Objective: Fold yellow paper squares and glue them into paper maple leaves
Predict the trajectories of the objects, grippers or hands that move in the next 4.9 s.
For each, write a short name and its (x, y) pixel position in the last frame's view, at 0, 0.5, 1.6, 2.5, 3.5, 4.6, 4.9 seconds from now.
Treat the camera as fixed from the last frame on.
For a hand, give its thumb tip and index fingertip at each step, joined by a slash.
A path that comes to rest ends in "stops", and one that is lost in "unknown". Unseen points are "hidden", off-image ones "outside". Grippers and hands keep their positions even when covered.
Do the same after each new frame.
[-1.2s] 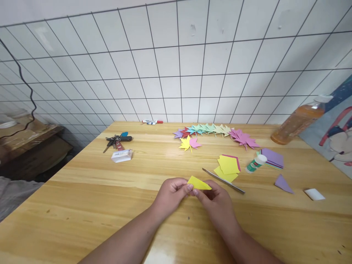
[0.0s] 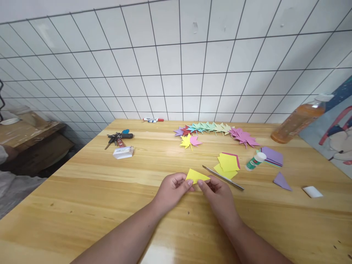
left hand: (195, 182)/(195, 186) (195, 182)/(190, 189) (185, 172)/(194, 174) (190, 175)/(190, 176) (193, 182)/(195, 180) (196, 188)/(197, 188) (197, 188)/(197, 189)
right hand: (198, 181)/(197, 187) (207, 179)/(207, 186) (205, 179)/(203, 181) (202, 184)/(201, 180) (195, 187)/(193, 187) (202, 179)/(203, 181) (202, 178)/(203, 180)

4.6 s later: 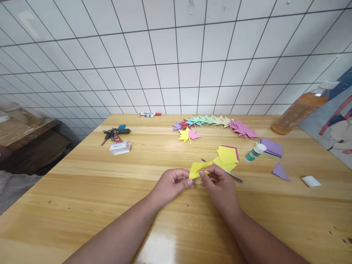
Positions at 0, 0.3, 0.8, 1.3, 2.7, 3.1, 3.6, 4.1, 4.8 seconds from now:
right hand: (201, 172)/(201, 174) (201, 171)/(202, 173) (199, 173)/(200, 174) (191, 180)/(194, 166) (194, 177)/(192, 176) (193, 179)/(191, 176) (194, 177)/(194, 180) (199, 173)/(203, 179) (195, 177)/(192, 174)

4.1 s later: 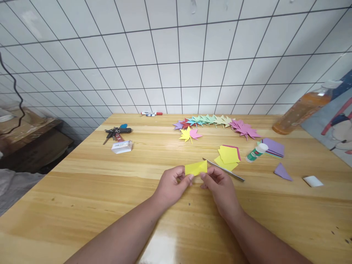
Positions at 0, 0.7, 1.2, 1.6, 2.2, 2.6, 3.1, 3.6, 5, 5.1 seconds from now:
folded yellow paper: (196, 169) (199, 172) (202, 169) (211, 163) (201, 173) (198, 180) (197, 181) (194, 183) (198, 183) (198, 183)
left hand: (193, 176)/(192, 181) (197, 179)/(197, 180) (195, 176)/(193, 180) (188, 168)/(187, 169) (195, 176)/(192, 179) (191, 172)/(189, 175) (192, 173)/(191, 179) (188, 168)/(191, 179) (192, 176)/(194, 180) (192, 176)/(193, 180)
right hand: (201, 172)/(204, 178) (196, 176)/(194, 173) (200, 173)/(198, 169) (207, 168)/(208, 168) (201, 174)/(203, 163) (196, 178)/(196, 175) (200, 176)/(193, 170) (200, 179)/(189, 175) (197, 175)/(194, 179) (196, 175)/(194, 179)

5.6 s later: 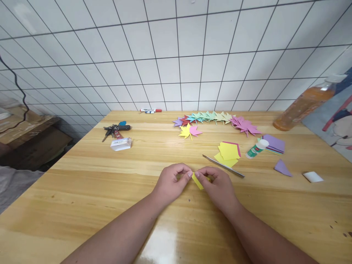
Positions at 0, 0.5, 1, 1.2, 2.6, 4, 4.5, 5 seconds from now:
left hand: (192, 173)/(193, 176) (187, 168)/(188, 172) (193, 175)/(193, 174) (191, 171)/(191, 174) (195, 173)/(192, 174) (190, 169)/(189, 176) stops
right hand: (197, 172)/(195, 178) (198, 171)/(196, 177) (198, 174)/(198, 181) (199, 171)/(197, 175) (197, 172)/(197, 171) (202, 167)/(199, 161) (199, 169)/(199, 177) (198, 170)/(197, 172)

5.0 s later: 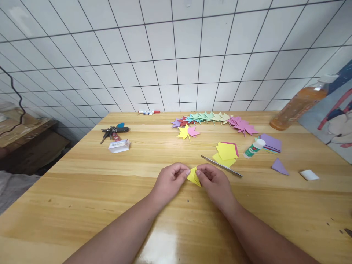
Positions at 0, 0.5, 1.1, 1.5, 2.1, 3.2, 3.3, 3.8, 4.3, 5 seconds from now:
folded yellow paper: (194, 177) (195, 179) (195, 172) (194, 176) (192, 171) (193, 168) (192, 170) (190, 168) (189, 173) (194, 177)
left hand: (189, 171)/(190, 173) (192, 175)/(192, 178) (191, 173)/(192, 174) (191, 175)/(191, 179) (190, 171)/(191, 173) (190, 174)/(190, 163) (189, 174)/(190, 165) (185, 167)/(187, 158) (189, 175)/(185, 167) (191, 175)/(188, 174)
right hand: (196, 171)/(195, 173) (195, 172)/(196, 178) (194, 174)/(196, 179) (194, 175)/(193, 173) (195, 173)/(193, 168) (198, 171)/(195, 165) (196, 172)/(193, 166) (194, 176)/(192, 165) (193, 178)/(189, 167) (195, 180)/(194, 158)

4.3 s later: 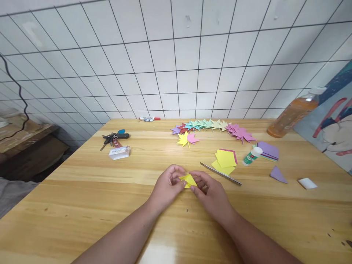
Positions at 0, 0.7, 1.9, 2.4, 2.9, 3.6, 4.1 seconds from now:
folded yellow paper: (189, 180) (194, 185) (191, 188) (191, 191) stops
left hand: (189, 182)/(185, 174) (190, 183)/(187, 182) (190, 181)/(187, 184) (190, 183)/(189, 185) stops
right hand: (193, 186)/(189, 174) (194, 188)/(193, 165) (196, 184)/(190, 175) (192, 182)/(191, 184) (194, 181)/(193, 181) (197, 184)/(193, 186) (198, 185)/(191, 188)

